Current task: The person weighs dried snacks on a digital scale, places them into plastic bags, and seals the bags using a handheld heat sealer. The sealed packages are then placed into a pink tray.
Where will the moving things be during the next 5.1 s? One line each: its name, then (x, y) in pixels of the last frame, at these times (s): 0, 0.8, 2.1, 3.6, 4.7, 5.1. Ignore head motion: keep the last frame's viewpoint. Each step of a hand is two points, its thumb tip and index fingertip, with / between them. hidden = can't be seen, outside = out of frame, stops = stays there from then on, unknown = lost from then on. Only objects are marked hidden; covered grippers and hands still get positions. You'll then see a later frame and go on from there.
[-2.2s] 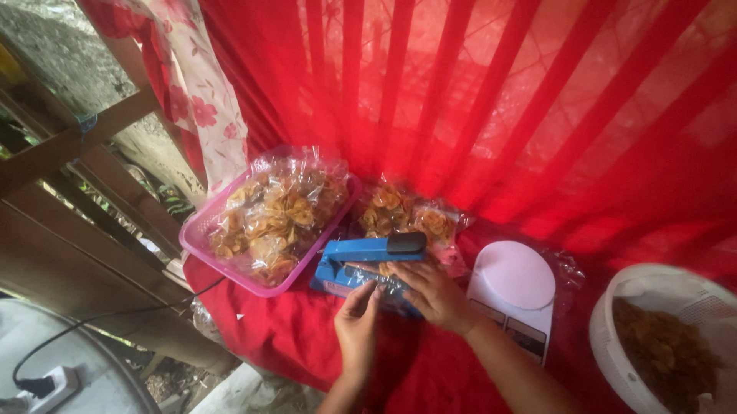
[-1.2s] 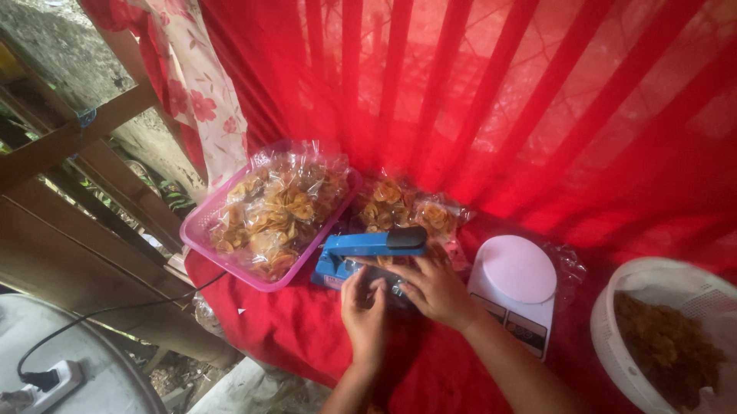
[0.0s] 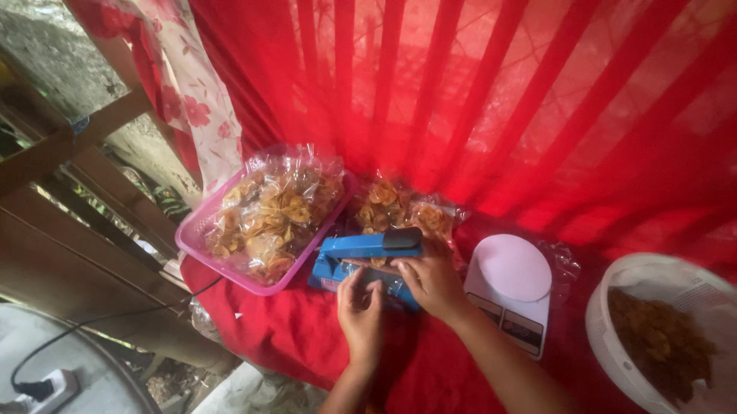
clear bag filled with chips: (379, 266) (378, 265) (374, 262) (376, 244) stops
left hand: (380, 285)/(364, 267) (379, 285)/(363, 267) (382, 287)/(361, 268) (379, 286)/(355, 268) (363, 283)/(360, 279) (373, 278)/(380, 287)
right hand: (398, 262)/(391, 256) (385, 267)/(373, 254) (382, 265)/(375, 243) (415, 271)/(402, 255) (415, 274)/(407, 257) (416, 273)/(409, 259)

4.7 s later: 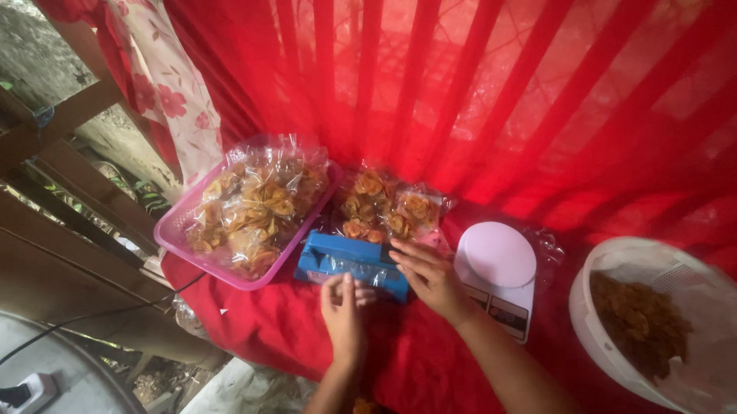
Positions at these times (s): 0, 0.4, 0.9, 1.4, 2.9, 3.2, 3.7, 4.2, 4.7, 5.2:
blue heat sealer: (352, 262) (355, 263) (353, 263) (354, 262) (369, 264) stops
clear bag filled with chips: (362, 237) (364, 238) (362, 239) (363, 238) (482, 280) (484, 282) (480, 269) (380, 187) stops
left hand: (347, 280)/(344, 276) (358, 274)/(365, 283) (361, 275)/(370, 285) (360, 274)/(369, 285) (484, 274)/(483, 260) (489, 282)/(493, 265) (489, 260)/(498, 257) (401, 140)/(383, 109) (485, 257)/(495, 241) (503, 243)/(508, 231)
right hand: (398, 269)/(390, 253) (399, 268)/(392, 255) (399, 268)/(392, 254) (400, 268)/(393, 255) (493, 280)/(483, 264) (493, 282)/(482, 268) (493, 284)/(486, 265) (519, 261)/(509, 250) (449, 271)/(455, 245) (471, 269)/(467, 258)

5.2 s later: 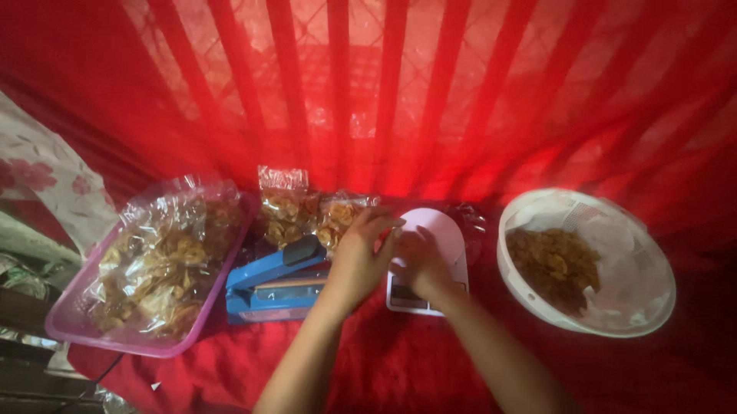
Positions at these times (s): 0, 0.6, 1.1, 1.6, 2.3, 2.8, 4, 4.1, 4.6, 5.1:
clear plastic bag: hidden (468, 197) (452, 212) (456, 214) (479, 225) (483, 238) (471, 225) stops
white paper towel: (610, 241) (610, 241) (610, 241) (610, 241) (610, 241) (610, 241) (602, 258) (603, 260) (597, 231) (658, 209)
left hand: (395, 232)/(399, 219) (418, 212)/(429, 209) (455, 208)/(449, 212) (453, 202)/(447, 195) (470, 230)/(481, 219) (482, 243)/(488, 232) (461, 228)/(475, 210) (462, 228)/(475, 209) (460, 227)/(473, 208) (461, 223)/(472, 203)
right hand: (391, 260)/(384, 251) (493, 197)/(493, 194) (448, 224)/(464, 206) (479, 212)/(475, 195) (558, 255)/(558, 252) (504, 244)/(496, 230) (597, 284)/(591, 267) (595, 281)/(589, 264) (613, 218)/(604, 207) (653, 218)/(659, 218)

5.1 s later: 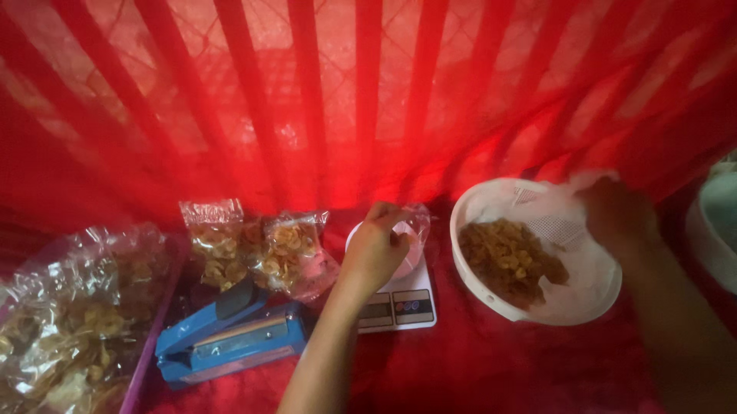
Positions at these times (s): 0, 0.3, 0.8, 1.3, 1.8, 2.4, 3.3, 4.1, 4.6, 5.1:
clear plastic bag: (411, 235) (408, 236) (407, 236) (408, 235) (408, 236) (418, 237) (422, 237) stops
white paper towel: (585, 190) (560, 211) (645, 183) (630, 223) stops
white paper liner: (576, 293) (576, 293) (576, 293) (558, 301) (530, 261) (571, 258) (581, 256) stops
left hand: (405, 238)/(412, 216) (401, 237)/(409, 214) (398, 238)/(407, 215) (399, 240)/(406, 217) (401, 239)/(409, 217) (408, 241)/(419, 219) (417, 244)/(427, 224) (415, 243)/(420, 216) (420, 249)/(432, 224) (422, 244)/(422, 218)
right hand: (582, 199)/(587, 198) (576, 207)/(577, 192) (551, 216)/(551, 202) (538, 280)/(534, 269) (522, 215)/(515, 204) (548, 252)/(545, 250) (482, 242)/(481, 239) (492, 200)/(491, 203) (483, 207)/(485, 208) (440, 216)/(437, 211)

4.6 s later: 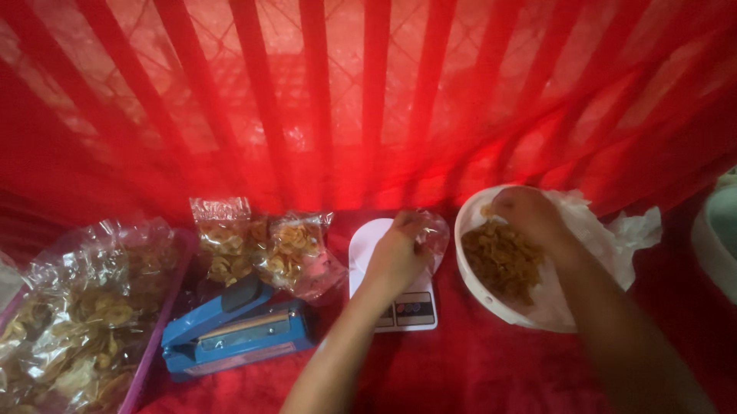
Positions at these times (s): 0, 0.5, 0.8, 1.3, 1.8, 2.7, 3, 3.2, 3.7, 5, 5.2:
left hand: (426, 251)/(438, 227) (428, 246)/(429, 221) (425, 243)/(426, 219) (420, 241)/(424, 219) (422, 243)/(430, 216) (424, 240)/(424, 219) (426, 241)/(427, 217) (424, 241)/(426, 219) (416, 239)/(421, 216) (431, 245)/(435, 224) (437, 248)/(435, 219)
right hand: (490, 212)/(493, 212) (446, 219)/(444, 214) (513, 238)/(512, 239) (509, 237)/(509, 237) (485, 227)/(490, 225) (489, 233)/(495, 218) (488, 273)/(488, 239) (496, 246)/(493, 226) (522, 241)/(513, 238) (488, 233)/(489, 231) (461, 229)/(461, 218)

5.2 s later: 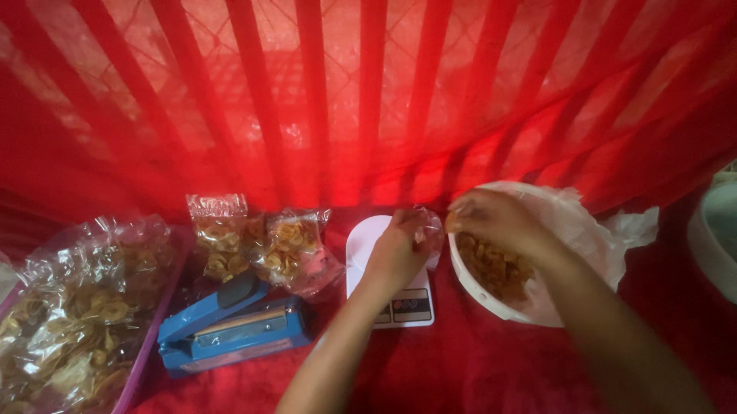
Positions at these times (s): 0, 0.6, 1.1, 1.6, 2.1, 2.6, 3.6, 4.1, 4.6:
clear plastic bag: (427, 236) (425, 236) (426, 238) (432, 240) (439, 236) (449, 223) (456, 240) (456, 239) (443, 239)
white colander of chips: (533, 253) (533, 253) (533, 253) (533, 253) (533, 253) (532, 254) (529, 266) (536, 264) (521, 264)
left hand: (430, 242)/(428, 214) (421, 240)/(424, 215) (424, 240)/(423, 213) (430, 243)/(431, 220) (438, 249)/(450, 214) (443, 237)/(450, 199) (454, 248)/(456, 215) (451, 249)/(456, 217) (454, 249)/(447, 218)
right hand: (454, 223)/(454, 212) (469, 238)/(473, 235) (498, 226)/(501, 226) (477, 227)/(483, 227) (468, 214)/(467, 203) (490, 199)/(485, 204) (558, 204)/(544, 184) (526, 239)/(516, 228) (523, 227)/(510, 216)

